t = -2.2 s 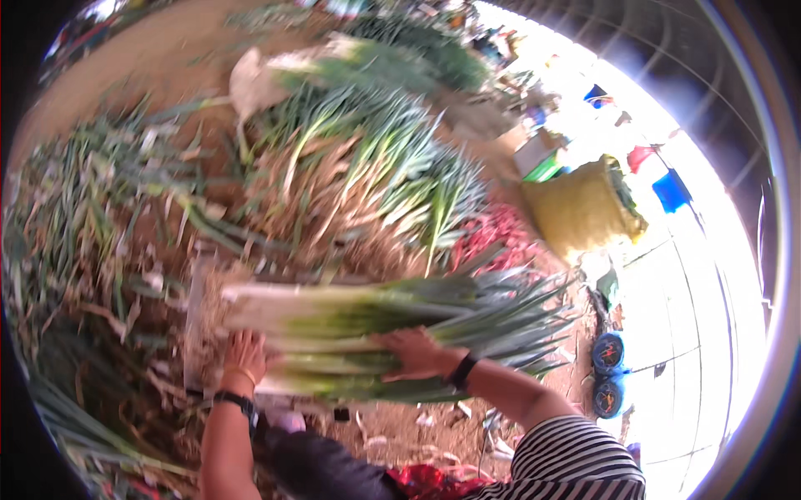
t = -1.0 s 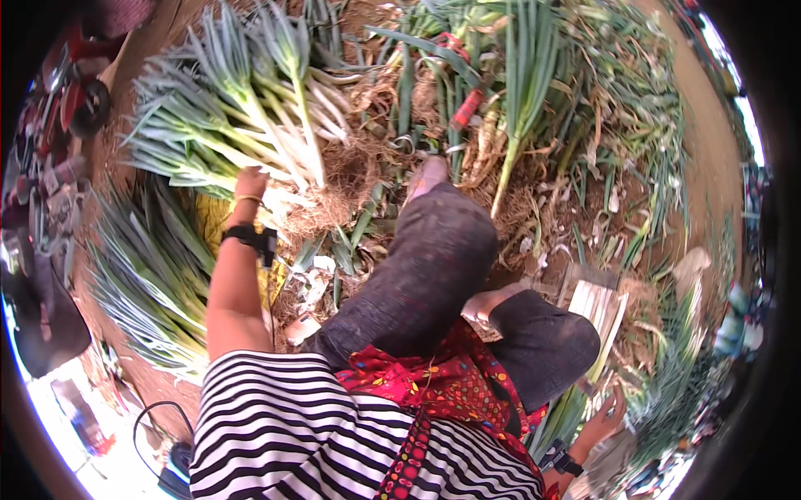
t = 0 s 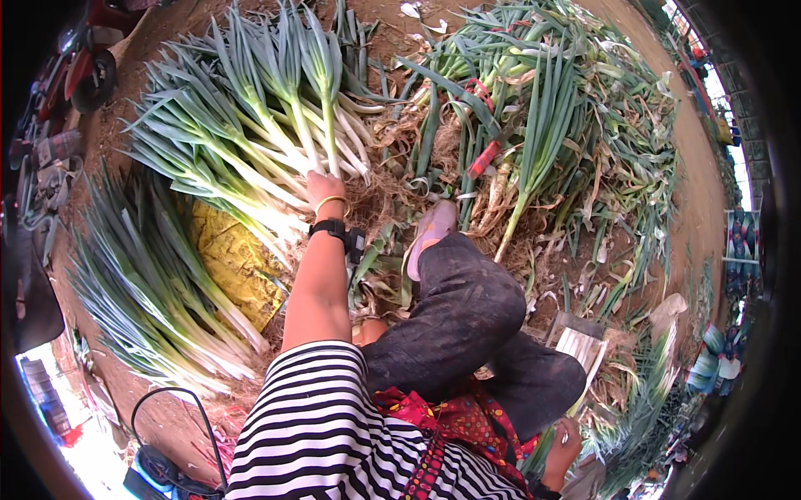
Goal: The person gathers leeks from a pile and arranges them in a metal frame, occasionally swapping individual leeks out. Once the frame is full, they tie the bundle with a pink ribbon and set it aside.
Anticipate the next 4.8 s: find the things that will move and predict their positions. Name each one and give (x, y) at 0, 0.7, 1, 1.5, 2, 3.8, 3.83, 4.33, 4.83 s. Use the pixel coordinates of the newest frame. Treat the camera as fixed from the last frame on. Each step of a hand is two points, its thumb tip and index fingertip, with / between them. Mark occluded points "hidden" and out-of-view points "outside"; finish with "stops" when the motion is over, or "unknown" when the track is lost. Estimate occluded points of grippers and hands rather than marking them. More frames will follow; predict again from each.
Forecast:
leek with white stalk and green leaves: (328, 119) (328, 119) (332, 115) (298, 56) hidden (588, 435) (589, 435) (594, 433) (590, 418)
leek with white stalk and green leaves: (300, 122) (281, 130) (276, 129) (270, 70) (709, 271) (574, 427) (574, 427) (578, 417) (568, 401)
left hand: (330, 176)/(317, 174) (300, 191)/(272, 189) (344, 190)/(313, 166) (296, 108)/(317, 92) (562, 465)/(619, 398) (558, 362)/(573, 362) (556, 366)/(572, 367) (574, 355)/(578, 375) (557, 359)/(566, 363)
right hand: (564, 427)/(564, 422) (565, 420)/(564, 419) (563, 421)/(563, 423) (572, 411)/(572, 406) (705, 327)/(677, 280) (539, 460)/(557, 450) (541, 462)/(559, 451) (556, 452)/(571, 439) (544, 436)/(545, 430)

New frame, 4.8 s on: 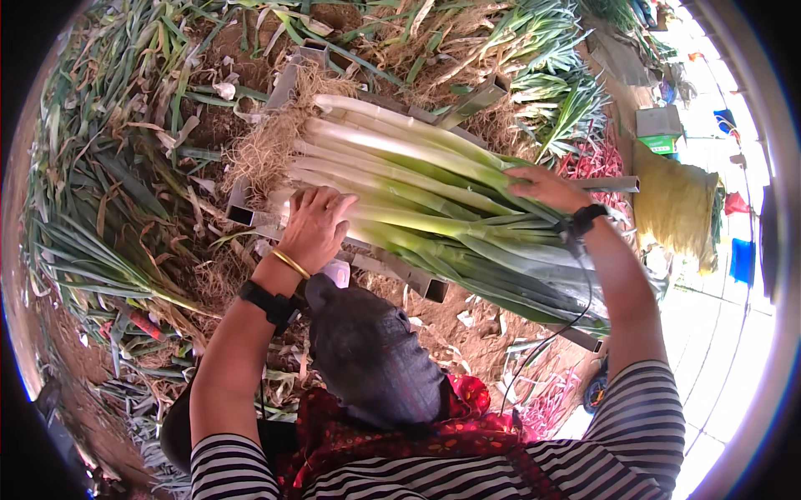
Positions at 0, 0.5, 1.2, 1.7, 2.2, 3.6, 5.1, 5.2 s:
leek with white stalk and green leaves: (444, 227) (444, 239) (466, 156) (483, 91) (459, 167) hidden hidden hidden
leek with white stalk and green leaves: (444, 162) (446, 198) (452, 187) (452, 187) (452, 187) hidden hidden hidden
left hand: (339, 223)/(352, 199) (361, 226)/(365, 193) (390, 153)/(396, 131) (401, 174)/(409, 160) (399, 180)/(405, 169) (208, 309)/(195, 265) (217, 424)/(223, 423) (210, 430)/(217, 425)
right hand: (504, 202)/(500, 183) (493, 207)/(485, 202) (560, 214)/(559, 185) (612, 175)/(611, 148) (517, 194)/(517, 177) (506, 218)/(506, 169) (290, 360)/(278, 330) (289, 358)/(276, 329)

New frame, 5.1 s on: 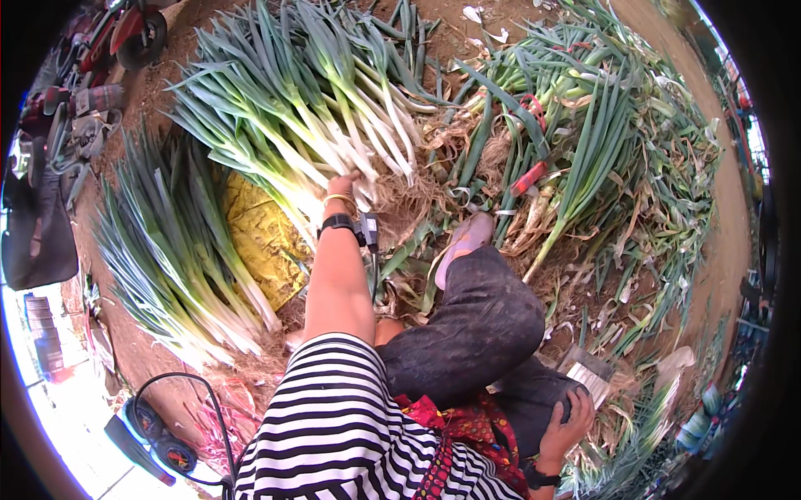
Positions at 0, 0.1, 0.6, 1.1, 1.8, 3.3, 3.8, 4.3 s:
pair of leeks: (307, 115) (297, 115) (322, 105) (303, 120) (705, 385) outside (567, 470) (562, 445)
left hand: (357, 168)/(353, 172) (359, 158)/(356, 166) (370, 153)/(330, 149) (347, 165)/(321, 166) (597, 490)/(651, 392) (605, 425)/(613, 433) (602, 397)/(601, 407) (569, 392)/(579, 387)
right hand: (559, 404)/(572, 395) (560, 403)/(572, 395) (561, 398)/(574, 389) (558, 400)/(570, 391) (673, 380)/(664, 349) outside (533, 475)/(554, 474) (539, 451)/(547, 449)

